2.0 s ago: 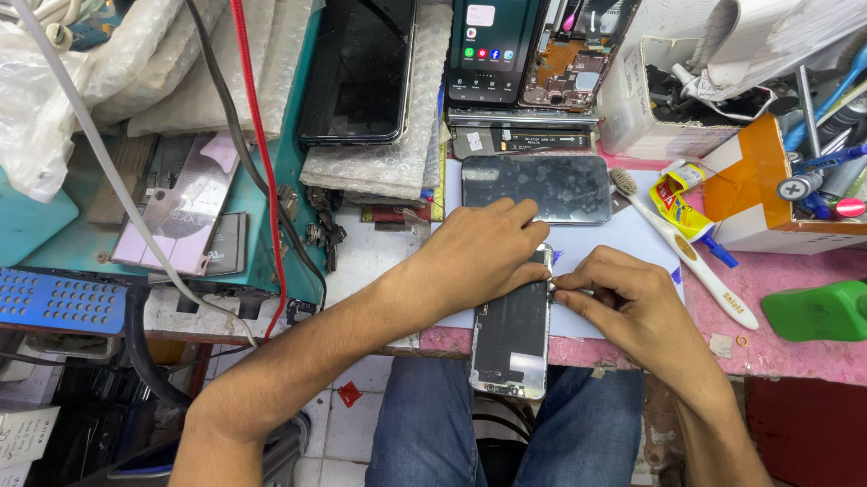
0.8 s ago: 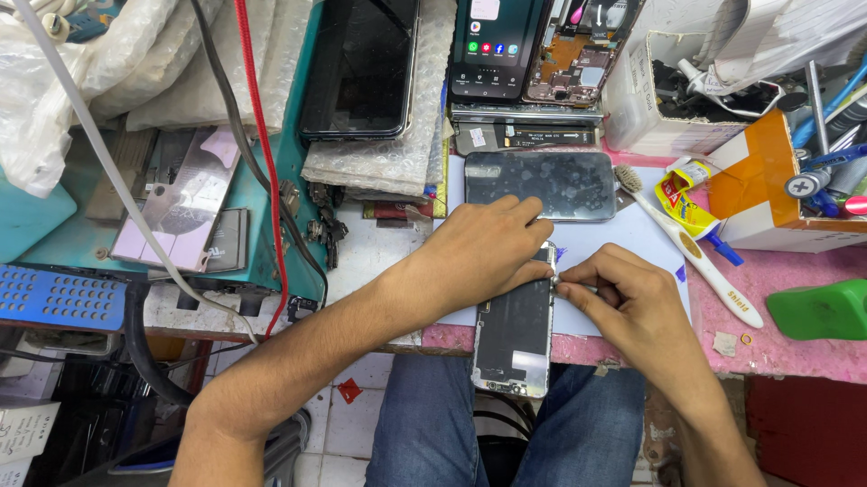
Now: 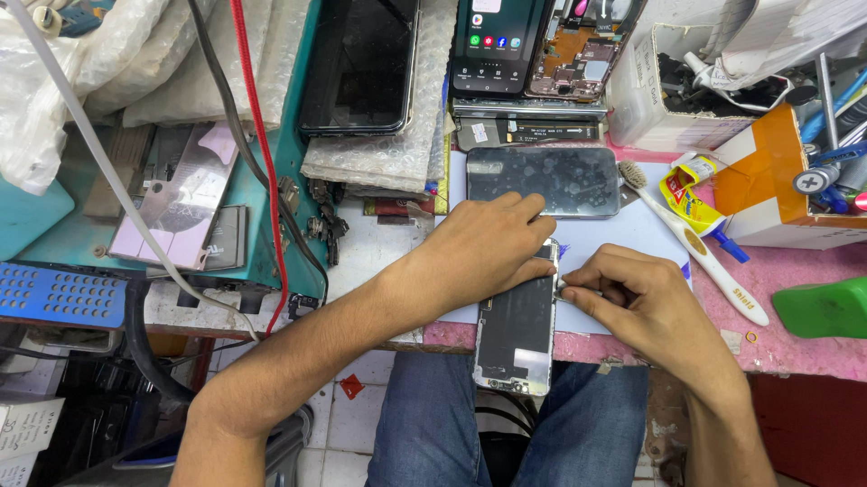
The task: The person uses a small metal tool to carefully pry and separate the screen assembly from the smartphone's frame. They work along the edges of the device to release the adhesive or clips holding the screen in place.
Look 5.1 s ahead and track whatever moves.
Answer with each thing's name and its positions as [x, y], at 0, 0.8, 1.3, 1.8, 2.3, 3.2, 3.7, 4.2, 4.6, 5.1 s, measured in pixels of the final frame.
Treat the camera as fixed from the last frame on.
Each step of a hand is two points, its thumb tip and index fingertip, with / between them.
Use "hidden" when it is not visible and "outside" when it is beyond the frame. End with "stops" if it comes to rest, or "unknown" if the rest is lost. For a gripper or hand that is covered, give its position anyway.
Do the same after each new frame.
small metal razor blade: [562, 285] [562, 281] [561, 279] [560, 287] [562, 279] [556, 301] [560, 288] [557, 302] [558, 311] [561, 325]
right hand: [571, 297]/[573, 287] [570, 293]/[569, 275] [572, 289]/[570, 273] [567, 297]/[561, 283] [571, 289]/[569, 276] [565, 310]/[557, 295] [571, 300]/[568, 285] [572, 312]/[565, 298] [568, 324]/[564, 309] [571, 334]/[572, 316]

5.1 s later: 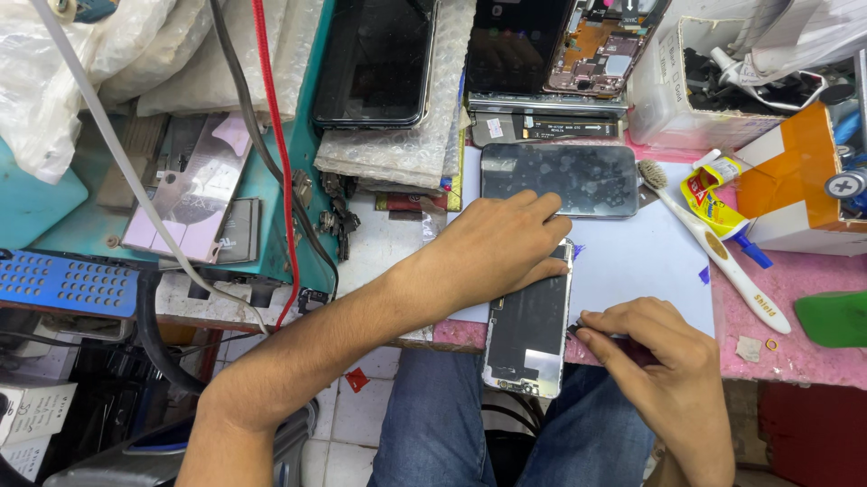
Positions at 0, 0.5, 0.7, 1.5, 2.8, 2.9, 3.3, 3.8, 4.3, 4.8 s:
small metal razor blade: [574, 327] [573, 332] [572, 339] [606, 310] [575, 319] stops
left hand: [561, 275]/[549, 237] [559, 275]/[548, 237] [560, 268]/[549, 237] [543, 241]/[544, 235] [539, 243]/[546, 237] stops
right hand: [585, 337]/[587, 319] [585, 343]/[596, 323] [583, 349]/[587, 328] [613, 312]/[616, 289] [582, 324]/[582, 309] [580, 327]/[580, 316] [582, 321]/[582, 308] [581, 322]/[584, 311] [579, 335]/[579, 326] [582, 327]/[582, 314]

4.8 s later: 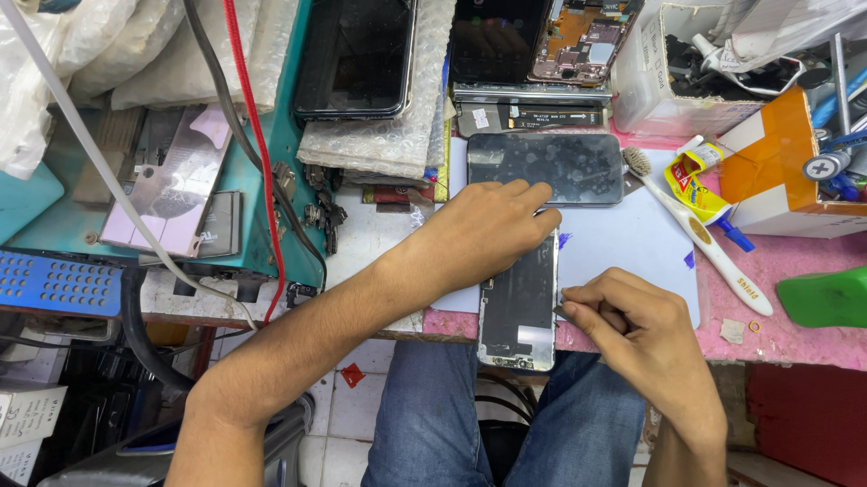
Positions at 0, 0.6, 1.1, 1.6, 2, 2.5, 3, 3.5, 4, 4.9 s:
smartphone screen assembly: [519, 289] [517, 291] [517, 292] [517, 292] [515, 292] [443, 327] [284, 378] [546, 319] [550, 303] [548, 294]
small metal razor blade: [562, 308] [560, 305] [556, 325] [556, 317] [555, 319] [484, 351] [537, 349] [594, 346] [593, 350] [589, 323]
left hand: [521, 230]/[530, 225] [520, 233]/[532, 227] [524, 235]/[530, 227] [523, 236]/[530, 227] [523, 239]/[528, 231] [456, 266]/[452, 260] [282, 352]/[278, 328] [570, 256]/[553, 245] [580, 240]/[562, 228] [585, 232]/[562, 218]
right hand: [569, 311]/[569, 299] [568, 312]/[567, 297] [566, 333]/[555, 318] [571, 326]/[560, 309] [565, 329]/[559, 314] [496, 361]/[488, 343] [360, 438]/[349, 429] [605, 356]/[605, 338] [602, 363]/[594, 345] [602, 334]/[591, 317]

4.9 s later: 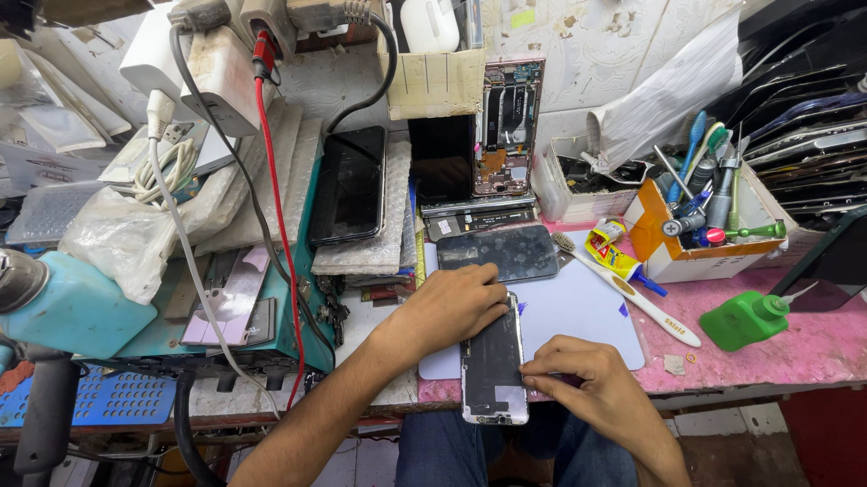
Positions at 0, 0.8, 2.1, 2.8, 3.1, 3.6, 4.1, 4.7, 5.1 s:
smartphone screen assembly: [492, 358] [491, 359] [490, 360] [491, 358] [488, 364] [473, 359] stops
small metal razor blade: [524, 376] [523, 371] [524, 395] [542, 377] [563, 367] [559, 352] [536, 335] [506, 338] [502, 336]
left hand: [506, 312]/[492, 305] [506, 311]/[492, 305] [506, 312]/[493, 303] [505, 313]/[494, 304] [495, 313]/[478, 311] [456, 318]/[438, 318] [518, 439]/[518, 391] [520, 428]/[505, 373] [517, 423]/[505, 376]
right hand: [534, 382]/[525, 371] [532, 379]/[525, 369] [530, 403]/[524, 391] [555, 384]/[548, 375] [571, 366]/[567, 354] [562, 353]/[558, 333] [544, 337]/[533, 322] [516, 335]/[506, 326] [514, 342]/[499, 326]

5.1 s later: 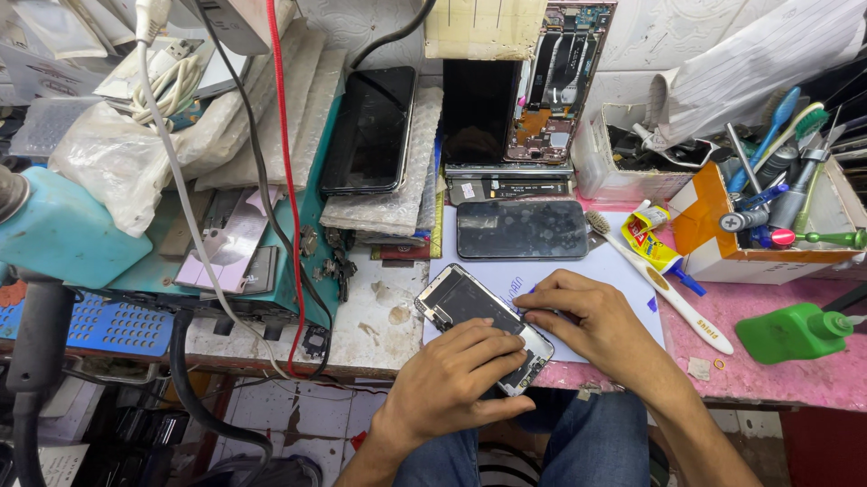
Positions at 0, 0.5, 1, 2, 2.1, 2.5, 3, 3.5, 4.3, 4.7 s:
right hand: [534, 320]/[519, 301] [534, 320]/[519, 304] [533, 316]/[523, 299] [838, 348]/[854, 338] [842, 337]/[853, 328] [845, 335]/[844, 325] [758, 324]/[744, 312] outside outside outside

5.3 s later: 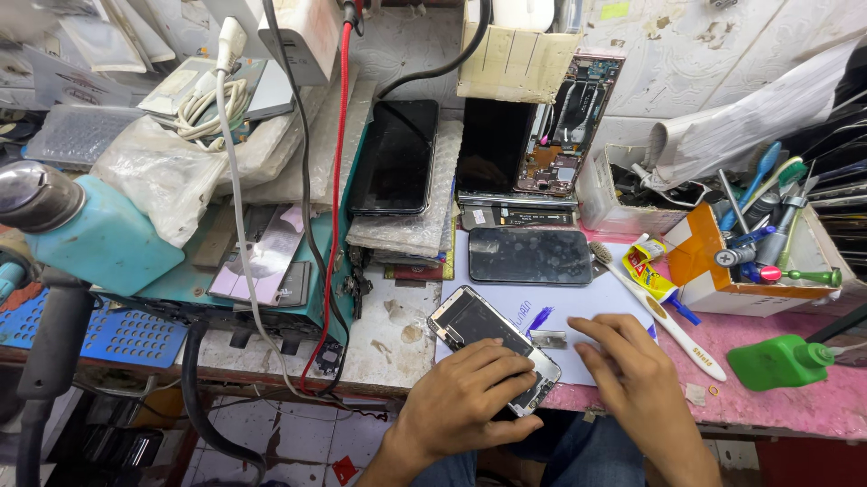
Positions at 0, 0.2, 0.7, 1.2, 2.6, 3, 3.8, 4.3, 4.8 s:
right hand: [576, 349]/[571, 322] [553, 342]/[542, 321] [543, 342]/[536, 320] [558, 337]/[551, 326] [560, 342]/[563, 338] [553, 343]/[552, 331] [549, 348]/[539, 338] [543, 345]/[534, 331] [539, 345]/[532, 330]

